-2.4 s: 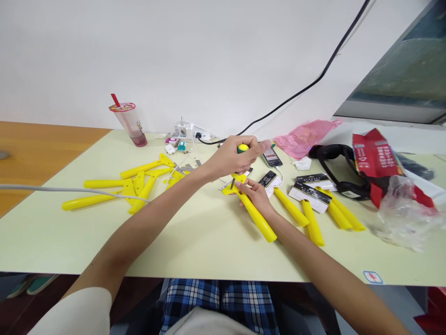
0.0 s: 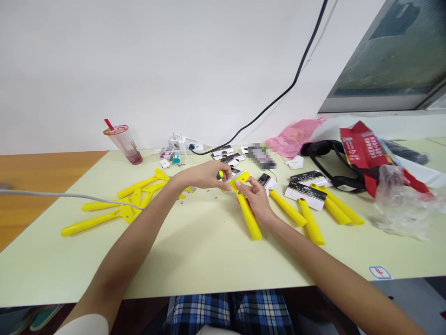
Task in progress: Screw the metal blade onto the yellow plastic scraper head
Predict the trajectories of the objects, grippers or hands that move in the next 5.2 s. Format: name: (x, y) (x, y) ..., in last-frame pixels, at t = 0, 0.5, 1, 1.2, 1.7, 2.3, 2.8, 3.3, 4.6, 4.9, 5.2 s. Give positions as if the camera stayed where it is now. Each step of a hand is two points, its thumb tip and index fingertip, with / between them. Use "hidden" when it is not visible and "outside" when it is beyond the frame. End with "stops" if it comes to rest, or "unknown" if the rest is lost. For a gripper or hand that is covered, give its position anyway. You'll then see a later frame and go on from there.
yellow plastic scraper with metal blade: (246, 207) (247, 208) (259, 202) (261, 203) (251, 210) (247, 214) stops
green and yellow screwdriver: (218, 176) (217, 175) (204, 182) (183, 177) (179, 186) (178, 188) (179, 188) (181, 189) (192, 199) (194, 198) (196, 196)
left hand: (233, 189)/(228, 182) (231, 187)/(229, 185) (212, 189)/(209, 188) (194, 185)/(191, 184) (186, 191)/(186, 191) (185, 191)/(185, 192) (186, 191)/(186, 193) (190, 192)/(190, 192) (199, 203)/(200, 205) (206, 201)/(205, 204) (212, 200)/(210, 202)
right hand: (235, 182)/(239, 185) (235, 181)/(236, 185) (246, 169)/(241, 183) (244, 171)/(240, 179) (231, 185)/(232, 189) (226, 191)/(227, 194) (224, 194)/(231, 199) (223, 194)/(231, 198) (221, 194)/(229, 199) (222, 194)/(229, 198) (225, 191)/(233, 197)

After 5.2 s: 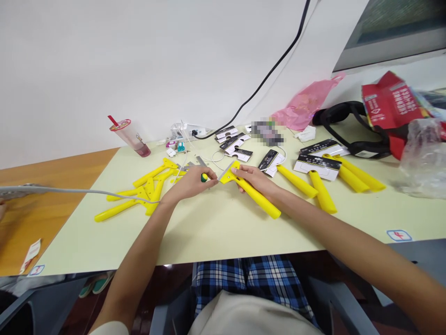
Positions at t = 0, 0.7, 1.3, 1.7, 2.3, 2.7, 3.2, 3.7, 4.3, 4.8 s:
green and yellow screwdriver: (202, 179) (204, 181) (204, 181) (202, 178) (204, 179) (203, 179) (204, 179) (206, 176) (214, 134) (229, 144)
left hand: (218, 180)/(216, 183) (222, 181)/(220, 183) (224, 180)/(220, 181) (221, 174)/(221, 175) (227, 176)/(224, 179) (226, 177)/(224, 178) (226, 178)/(224, 177) (226, 176)/(222, 176) (230, 78)/(230, 112) (243, 112)/(241, 135)
right hand: (229, 170)/(238, 175) (229, 168)/(234, 175) (231, 172)/(227, 175) (232, 171)/(230, 173) (231, 174)/(227, 176) (231, 174)/(228, 176) (228, 179)/(228, 177) (227, 179)/(230, 175) (233, 171)/(238, 167) (237, 168)/(238, 166)

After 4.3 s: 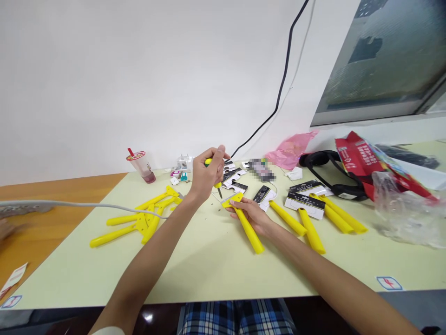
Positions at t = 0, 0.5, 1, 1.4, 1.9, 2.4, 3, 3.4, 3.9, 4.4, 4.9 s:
green and yellow screwdriver: (214, 176) (225, 183) (224, 185) (226, 184) (228, 182) (222, 186) (226, 189) (225, 187) (222, 188) (225, 187) (228, 189)
left hand: (227, 144)/(227, 160) (236, 161)/(236, 175) (236, 164)/(237, 178) (242, 169)/(240, 182) (242, 171)/(232, 172) (234, 186)/(230, 187) (240, 193)/(233, 191) (243, 185)/(226, 182) (238, 177)/(218, 178) (239, 178)/(226, 181) (230, 186)/(243, 187)

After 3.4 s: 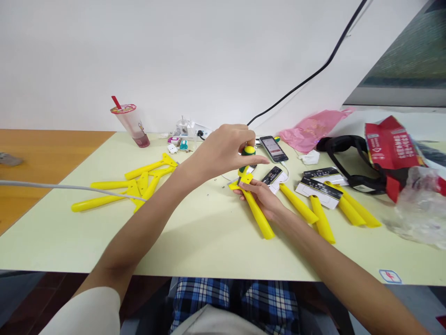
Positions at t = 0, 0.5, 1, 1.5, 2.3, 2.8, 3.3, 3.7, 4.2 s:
left hand: (272, 162)/(247, 155) (263, 151)/(235, 149) (265, 151)/(246, 154) (254, 162)/(271, 164) (256, 156)/(266, 158) (266, 170)/(267, 164) (252, 155)/(270, 154) (251, 160)/(264, 158) (256, 162)/(263, 152)

